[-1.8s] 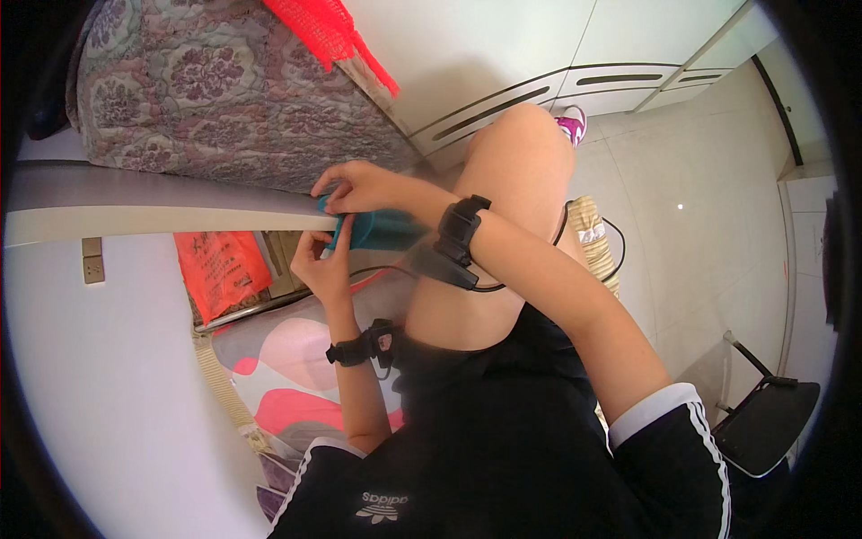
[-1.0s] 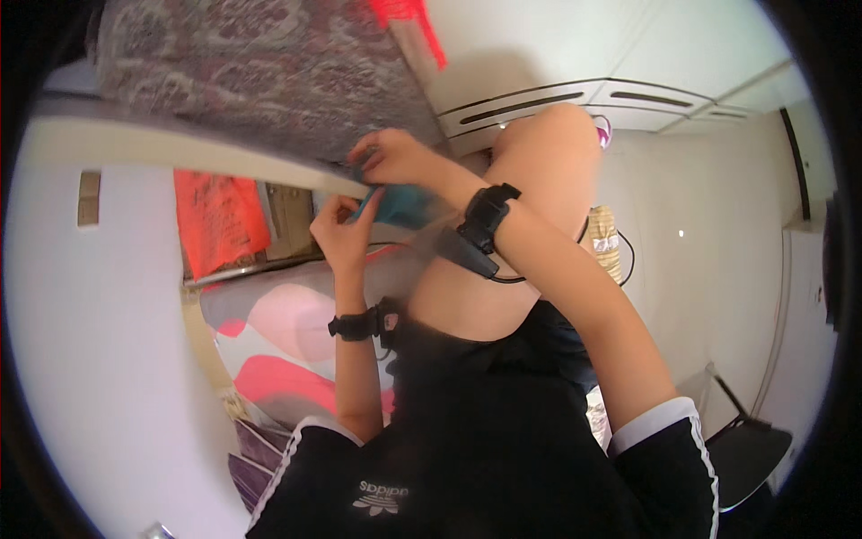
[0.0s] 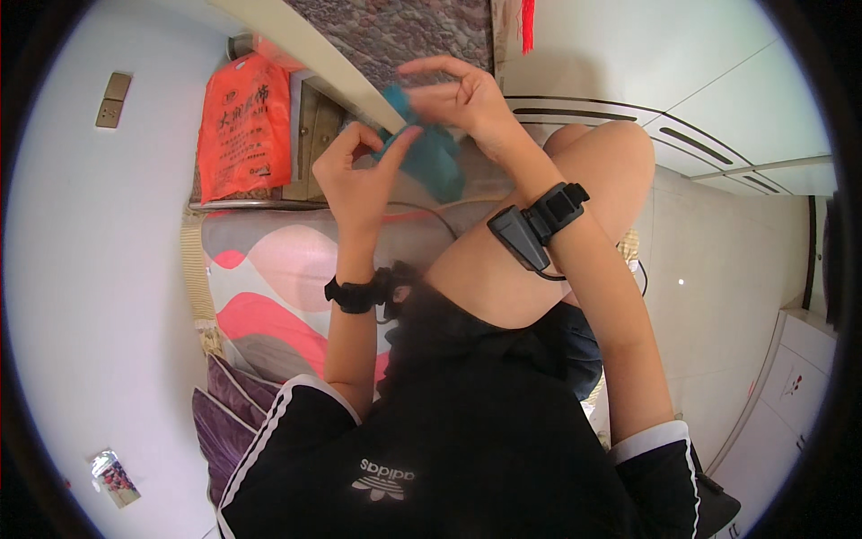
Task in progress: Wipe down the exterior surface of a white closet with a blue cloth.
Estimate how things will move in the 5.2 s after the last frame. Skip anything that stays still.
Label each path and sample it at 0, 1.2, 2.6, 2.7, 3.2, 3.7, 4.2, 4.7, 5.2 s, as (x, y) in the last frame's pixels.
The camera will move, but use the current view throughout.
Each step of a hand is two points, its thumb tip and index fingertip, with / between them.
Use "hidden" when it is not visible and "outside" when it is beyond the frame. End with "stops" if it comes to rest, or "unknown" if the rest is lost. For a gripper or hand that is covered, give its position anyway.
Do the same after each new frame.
blue cloth: (426, 151) (432, 159) (443, 178) (445, 176) (440, 166) (436, 157) (440, 160) (438, 169) (440, 176)
left hand: (405, 134)/(378, 152) (415, 140)/(388, 151) (425, 156)/(399, 167) (427, 155)/(401, 166) (413, 148)/(390, 160) (402, 130)/(373, 145) (413, 136)/(386, 148) (415, 145)/(390, 154) (417, 154)/(399, 156)
right hand: (417, 106)/(404, 72) (412, 116)/(400, 88) (416, 144)/(424, 143) (419, 135)/(422, 126) (403, 114)/(402, 94) (409, 93)/(397, 74) (404, 104)/(396, 90) (403, 118)/(396, 106) (407, 131)/(404, 119)

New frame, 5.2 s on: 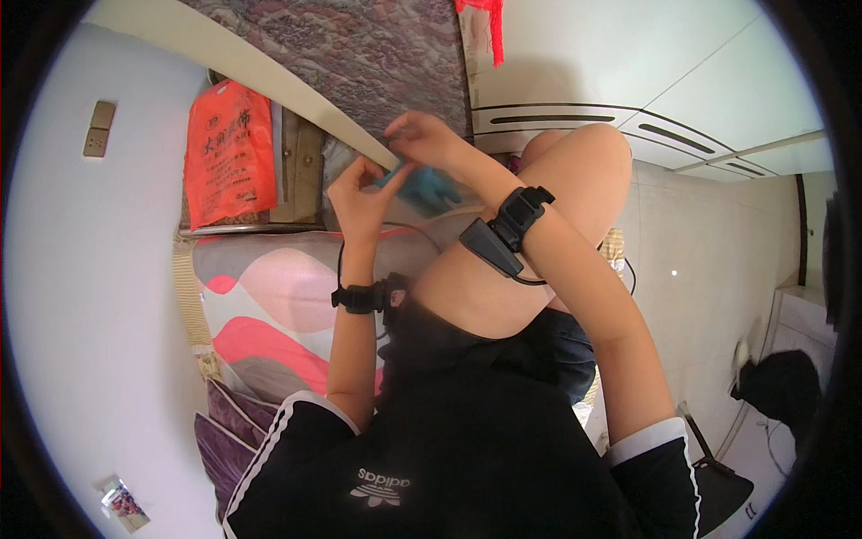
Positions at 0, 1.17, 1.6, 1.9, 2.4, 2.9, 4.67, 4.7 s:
left hand: (400, 168)/(383, 172) (383, 150)/(355, 166) (390, 150)/(365, 165) (394, 155)/(371, 167) (405, 167)/(387, 167) (408, 169)/(386, 176) (393, 156)/(376, 165) (392, 157)/(377, 164)
right hand: (390, 147)/(386, 135) (389, 115)/(378, 97) (387, 120)/(376, 106) (383, 128)/(374, 118) (390, 144)/(384, 135) (395, 144)/(391, 137) (386, 130)/(381, 127) (386, 131)/(381, 129)

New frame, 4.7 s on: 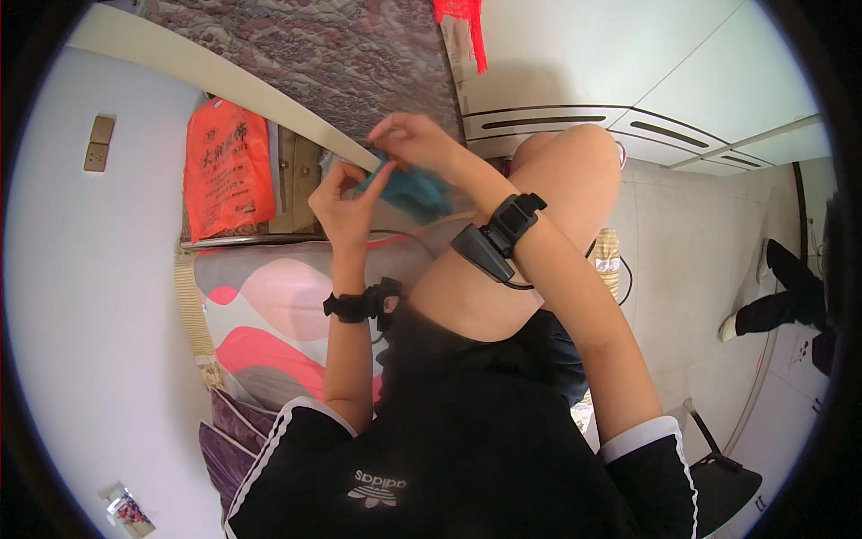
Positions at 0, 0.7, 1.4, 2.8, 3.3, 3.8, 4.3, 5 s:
blue cloth: (411, 191) (413, 196) (404, 185) (346, 169) (279, 151) (298, 155) (308, 99) (357, 117)
white closet door with metal handle: (236, 84) (236, 84) (236, 84) (154, 16) hidden hidden (141, 11) outside
left hand: (380, 169)/(365, 176) (389, 175)/(370, 180) (371, 159)/(346, 175) (314, 103)/(272, 135) (218, 13)/(186, 65) (218, 60)/(204, 61) (372, 127)/(265, 91) (413, 125)/(350, 89)
right hand: (374, 144)/(368, 142) (377, 148)/(370, 141) (365, 128)/(357, 123) (319, 26)/(315, 7) outside (254, 68)/(256, 13) (269, 76)/(280, 36) (343, 105)/(347, 74)

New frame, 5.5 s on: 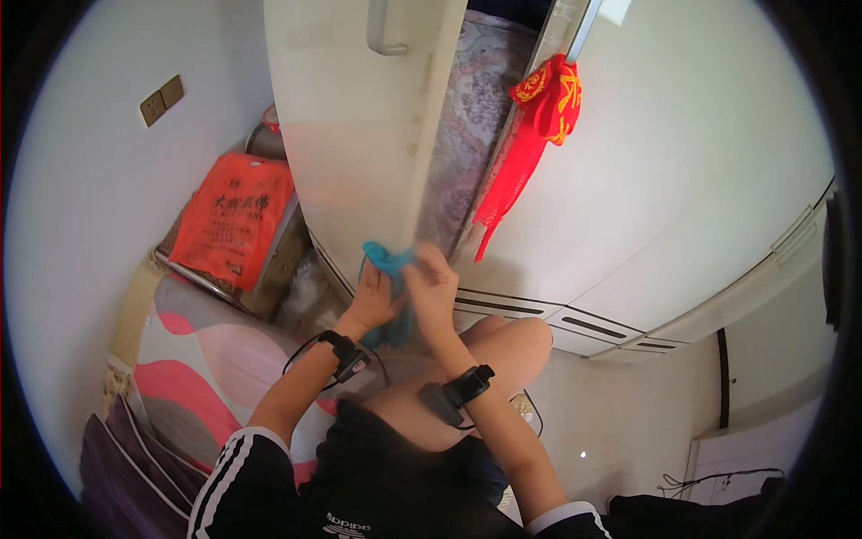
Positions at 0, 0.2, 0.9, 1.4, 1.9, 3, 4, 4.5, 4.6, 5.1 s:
blue cloth: (392, 276) (394, 273) (400, 240) (406, 193) (428, 168) (413, 248) (406, 277) (402, 278) (400, 278) (411, 227)
white closet door with metal handle: (357, 115) (354, 108) (349, 87) (333, 68) (338, 82) (377, 105) (369, 105) (369, 97) (366, 90) (366, 72)
left hand: (407, 295)/(391, 257) (407, 290)/(394, 251) (414, 244)/(389, 198) (427, 187)/(395, 119) (461, 168)/(413, 91) (426, 262)/(416, 226) (417, 297)/(410, 256) (415, 297)/(412, 264) (415, 290)/(411, 260) (431, 237)/(401, 190)
right hand: (403, 269)/(405, 251) (405, 265)/(408, 249) (407, 205)/(414, 183) (417, 120)/(431, 102) (438, 95)/(453, 92) (416, 238)/(430, 230) (414, 271)/(420, 266) (409, 275)/(419, 269) (410, 272)/(421, 265) (421, 206)/(437, 193)

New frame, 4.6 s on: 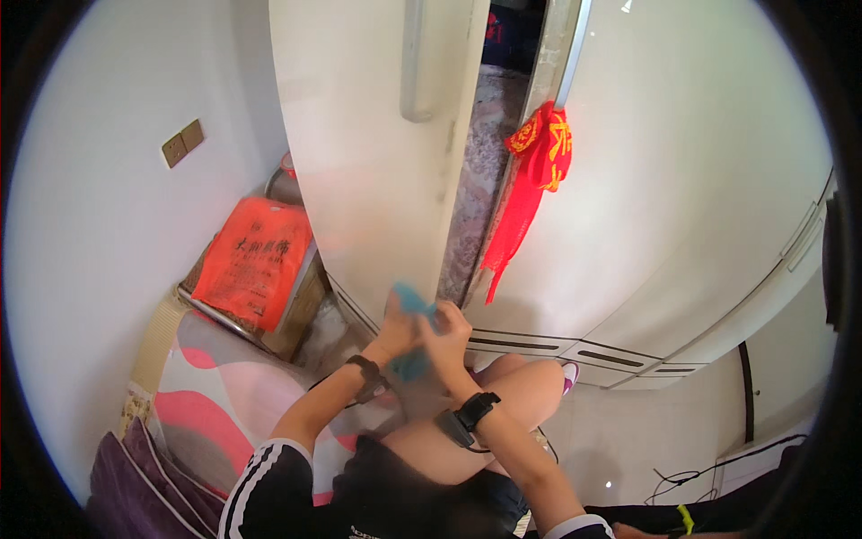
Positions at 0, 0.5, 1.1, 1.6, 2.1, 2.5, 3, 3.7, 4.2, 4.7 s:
blue cloth: (414, 321) (419, 274) (413, 267) (414, 282) (420, 288) (411, 247) (419, 299) (417, 306) (431, 257) (419, 313)
white closet door with metal handle: (374, 141) (370, 128) (350, 119) (357, 160) (369, 172) (365, 132) (350, 146) (343, 142) (374, 146) (351, 167)
left hand: (428, 332)/(423, 303) (440, 282)/(410, 239) (420, 289)/(404, 248) (422, 302)/(412, 263) (419, 310)/(410, 270) (419, 286)/(401, 247) (424, 315)/(408, 284) (415, 313)/(400, 284) (434, 260)/(407, 214) (415, 317)/(408, 288)
right hand: (422, 315)/(432, 308) (426, 255)/(441, 243) (427, 265)/(434, 266) (430, 286)/(436, 290) (435, 282)/(441, 281) (432, 244)/(438, 239) (430, 291)/(433, 290) (427, 290)/(430, 288) (437, 228)/(440, 222) (423, 300)/(426, 293)

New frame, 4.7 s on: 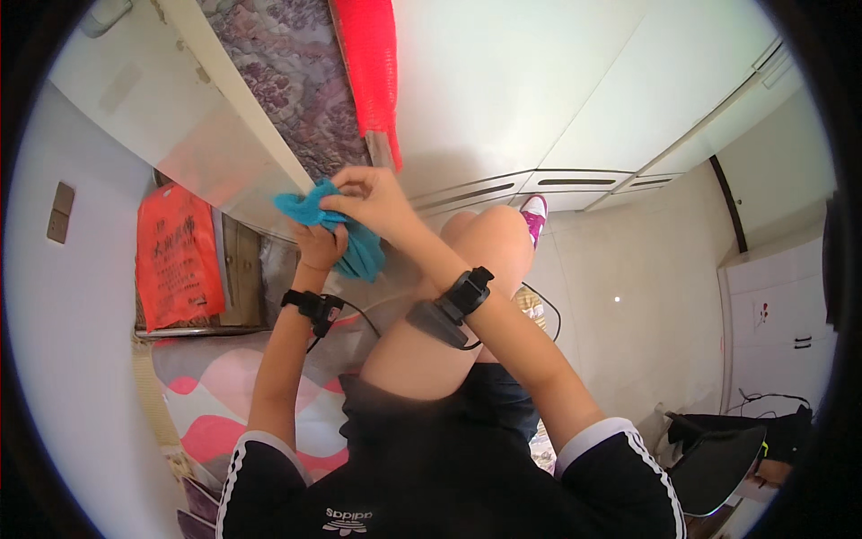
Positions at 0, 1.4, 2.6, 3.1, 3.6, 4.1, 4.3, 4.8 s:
blue cloth: (330, 220) (281, 158) (338, 215) (344, 227) (348, 231) (357, 238) stops
white closet door with metal handle: (175, 115) (163, 124) (218, 132) (222, 130) (224, 131) (233, 134) (235, 133) (224, 107)
left hand: (335, 222)/(308, 196) (307, 147)/(241, 115) (355, 215)/(329, 192) (361, 229)/(346, 210) (361, 234)/(348, 216) (366, 246)/(355, 226) (366, 250)/(355, 230) (376, 250)/(360, 223)
right hand: (321, 206)/(322, 196) (248, 133)/(260, 109) (325, 208)/(338, 186) (336, 223)/(349, 197) (340, 228)/(353, 203) (350, 238)/(360, 212) (351, 241)/(361, 216) (358, 237)/(369, 217)

